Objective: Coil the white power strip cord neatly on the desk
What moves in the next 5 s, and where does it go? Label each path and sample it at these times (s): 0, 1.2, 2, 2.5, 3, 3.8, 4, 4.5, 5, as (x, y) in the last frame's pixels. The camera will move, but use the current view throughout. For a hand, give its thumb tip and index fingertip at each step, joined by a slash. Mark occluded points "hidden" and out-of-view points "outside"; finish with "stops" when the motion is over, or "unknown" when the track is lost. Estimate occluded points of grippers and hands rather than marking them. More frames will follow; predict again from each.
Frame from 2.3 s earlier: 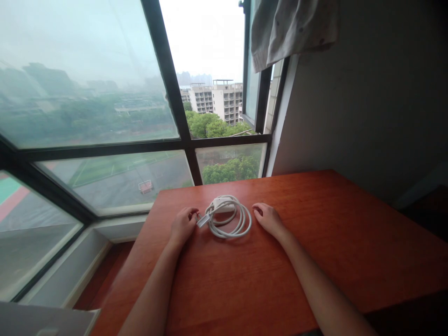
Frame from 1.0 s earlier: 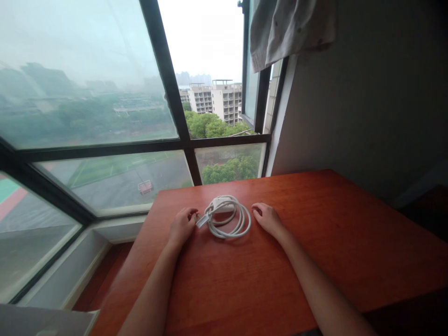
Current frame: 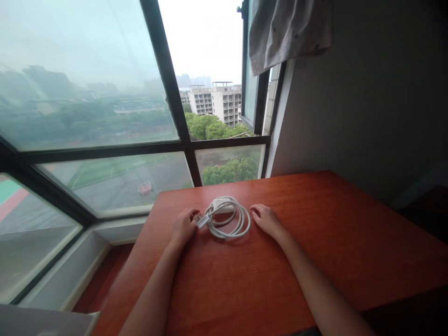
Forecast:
white power strip with cord: (225, 216) (225, 216) (225, 216) (225, 216) (225, 216) (231, 219) (236, 219) (237, 221) (240, 222)
left hand: (197, 217)/(199, 213) (197, 217)/(200, 213) (197, 217)/(200, 213) (197, 217)/(200, 213) (195, 210)/(197, 210) (214, 220)/(210, 226) (223, 222)/(217, 228) (233, 231)/(232, 222) (225, 219)/(226, 213)
right hand: (254, 212)/(250, 211) (254, 212)/(250, 211) (254, 213)/(250, 211) (254, 213)/(250, 211) (255, 212)/(250, 210) (250, 221)/(247, 218) (253, 214)/(249, 210) (251, 214)/(247, 212) (258, 209)/(259, 211)

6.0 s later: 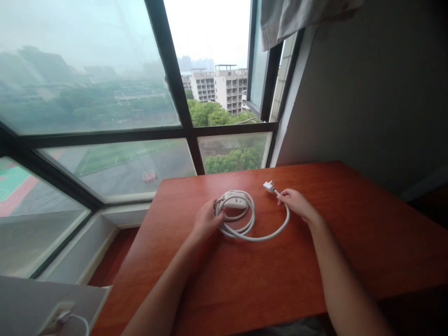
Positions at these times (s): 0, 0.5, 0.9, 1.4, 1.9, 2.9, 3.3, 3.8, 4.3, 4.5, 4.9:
left hand: (223, 213)/(222, 204) (222, 208)/(222, 194) (218, 204)/(217, 192) (225, 205)/(221, 192) (223, 204)/(219, 191) (228, 204)/(231, 203) (228, 203)/(230, 202) (216, 197)/(216, 197) (216, 196)/(219, 192) stops
right hand: (277, 197)/(278, 200) (269, 198)/(268, 198) (244, 211)/(246, 187) (250, 210)/(244, 190) (246, 212)/(242, 192) (226, 155)/(228, 166) (218, 170)/(227, 182) (208, 179)/(220, 182) (220, 169)/(223, 178) (221, 168)/(224, 179) (222, 170)/(222, 182)

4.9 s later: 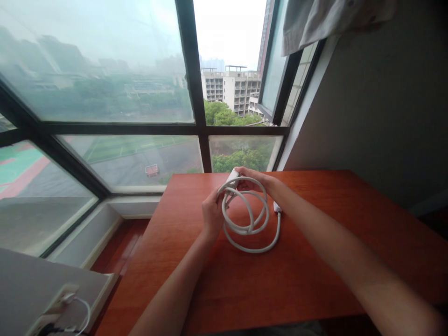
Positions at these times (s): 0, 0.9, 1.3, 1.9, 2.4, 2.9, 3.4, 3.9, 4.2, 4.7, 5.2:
white power strip with cord: (245, 208) (245, 209) (245, 211) (244, 211) (245, 212) (241, 213) (240, 217) (248, 212) (250, 212) (243, 216) (243, 213)
left hand: (227, 195)/(228, 187) (226, 192)/(229, 196) (227, 192)/(228, 198) (229, 193)/(230, 197) (229, 193)/(229, 197) (229, 193)/(230, 195) (230, 195)/(231, 199) (226, 193)/(226, 198) (228, 193)/(228, 199) (231, 193)/(232, 199) (234, 195)/(234, 202)
right hand: (234, 169)/(233, 180) (250, 174)/(237, 180) (250, 181)/(238, 182) (242, 182)/(242, 182) (247, 178)/(244, 178) (241, 204)/(233, 195) (244, 214)/(234, 207) (277, 189)/(277, 177) (266, 208)/(260, 200) (245, 224)/(237, 222) (239, 205)/(235, 204)

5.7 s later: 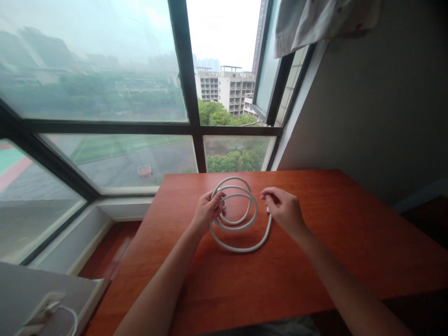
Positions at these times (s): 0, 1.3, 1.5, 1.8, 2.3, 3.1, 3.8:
white power strip with cord: (236, 212) (238, 201) (236, 198) (233, 198) (232, 199) (223, 201) (222, 210)
left hand: (223, 193)/(225, 198) (217, 191)/(224, 184) (214, 189)/(222, 183) (211, 188)/(220, 185) (213, 188)/(212, 181) (188, 166)/(191, 176) (155, 186)/(154, 191)
right hand: (266, 199)/(259, 196) (233, 143)/(233, 142) (224, 141)/(225, 137) (217, 135)/(218, 132) (209, 148)/(211, 144) (229, 180)/(223, 177) (262, 224)/(263, 225)

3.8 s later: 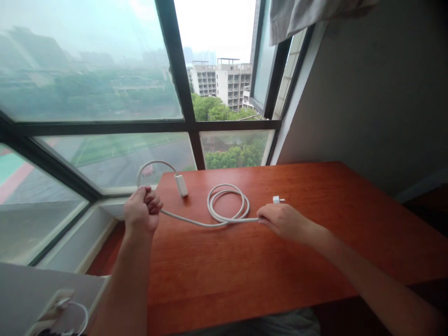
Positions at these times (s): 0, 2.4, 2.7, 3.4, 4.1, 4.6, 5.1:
white power strip with cord: (219, 207) (226, 194) (231, 196) (233, 203) (227, 231) stops
left hand: (150, 186)/(150, 191) (204, 160)/(207, 166) (228, 168)/(229, 171) unknown
right hand: (260, 220)/(261, 221) (385, 129)/(378, 122) (352, 132)/(354, 126) (359, 139)/(363, 143) (302, 199)/(296, 195) (297, 207)/(295, 202) (306, 208)/(305, 208)

